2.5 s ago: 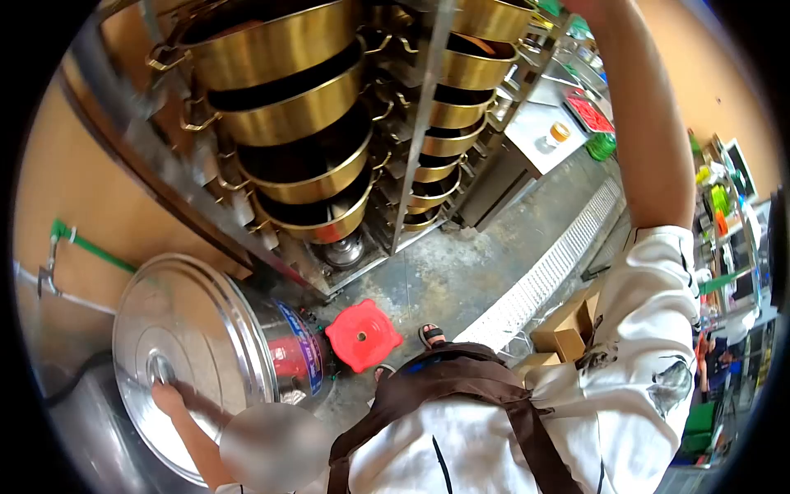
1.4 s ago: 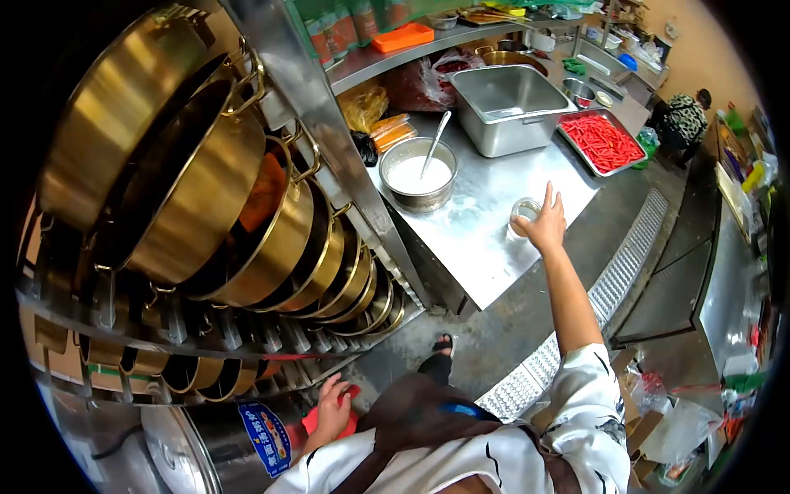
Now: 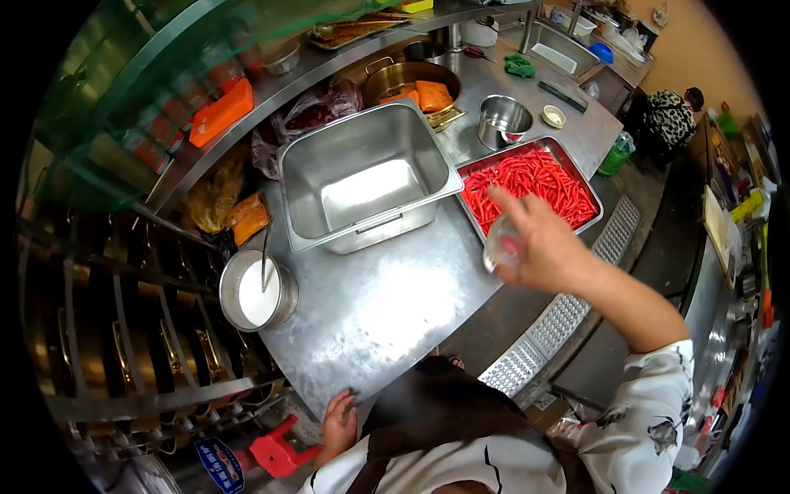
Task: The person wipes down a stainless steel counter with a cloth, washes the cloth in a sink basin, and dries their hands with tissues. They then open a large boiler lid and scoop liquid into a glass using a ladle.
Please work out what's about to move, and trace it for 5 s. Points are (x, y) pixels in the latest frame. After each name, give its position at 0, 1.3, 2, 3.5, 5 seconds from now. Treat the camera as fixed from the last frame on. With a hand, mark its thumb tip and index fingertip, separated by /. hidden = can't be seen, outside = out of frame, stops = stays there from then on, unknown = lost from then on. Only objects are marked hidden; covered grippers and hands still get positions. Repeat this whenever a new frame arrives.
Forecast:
clear drinking glass: (504, 247) outside hidden hidden hidden
left hand: (354, 410)/(353, 398) (453, 359)/(447, 358) (483, 376)/(479, 378) outside outside
right hand: (507, 266)/(497, 191) outside (466, 7)/outside outside outside

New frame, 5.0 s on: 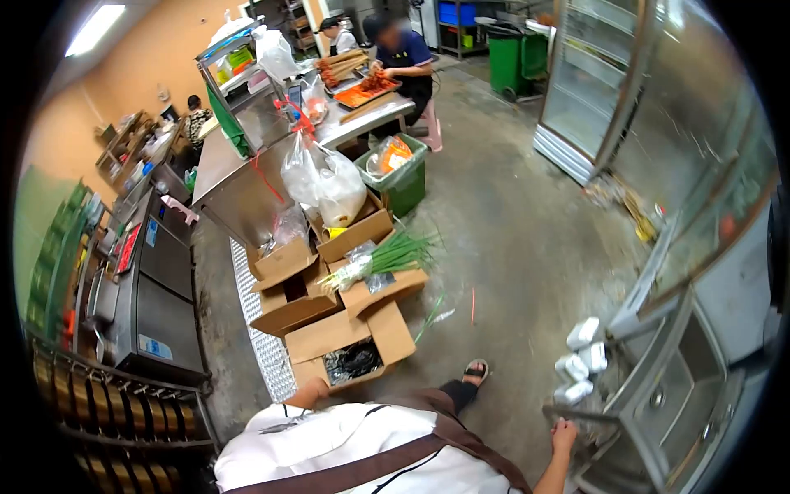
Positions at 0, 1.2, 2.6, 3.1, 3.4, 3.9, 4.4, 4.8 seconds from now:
left hand: (329, 396)/(326, 393) (473, 184)/(470, 190) (418, 42)/(417, 44) (381, 2)/(381, 2) outside outside stops
right hand: (556, 423)/(554, 430) (558, 132)/(561, 139) (471, 60)/(473, 62) (415, 28)/(417, 30) (416, 37)/(419, 38) (396, 33)/(398, 34) (393, 36)/(394, 37) (386, 31)/(386, 33)

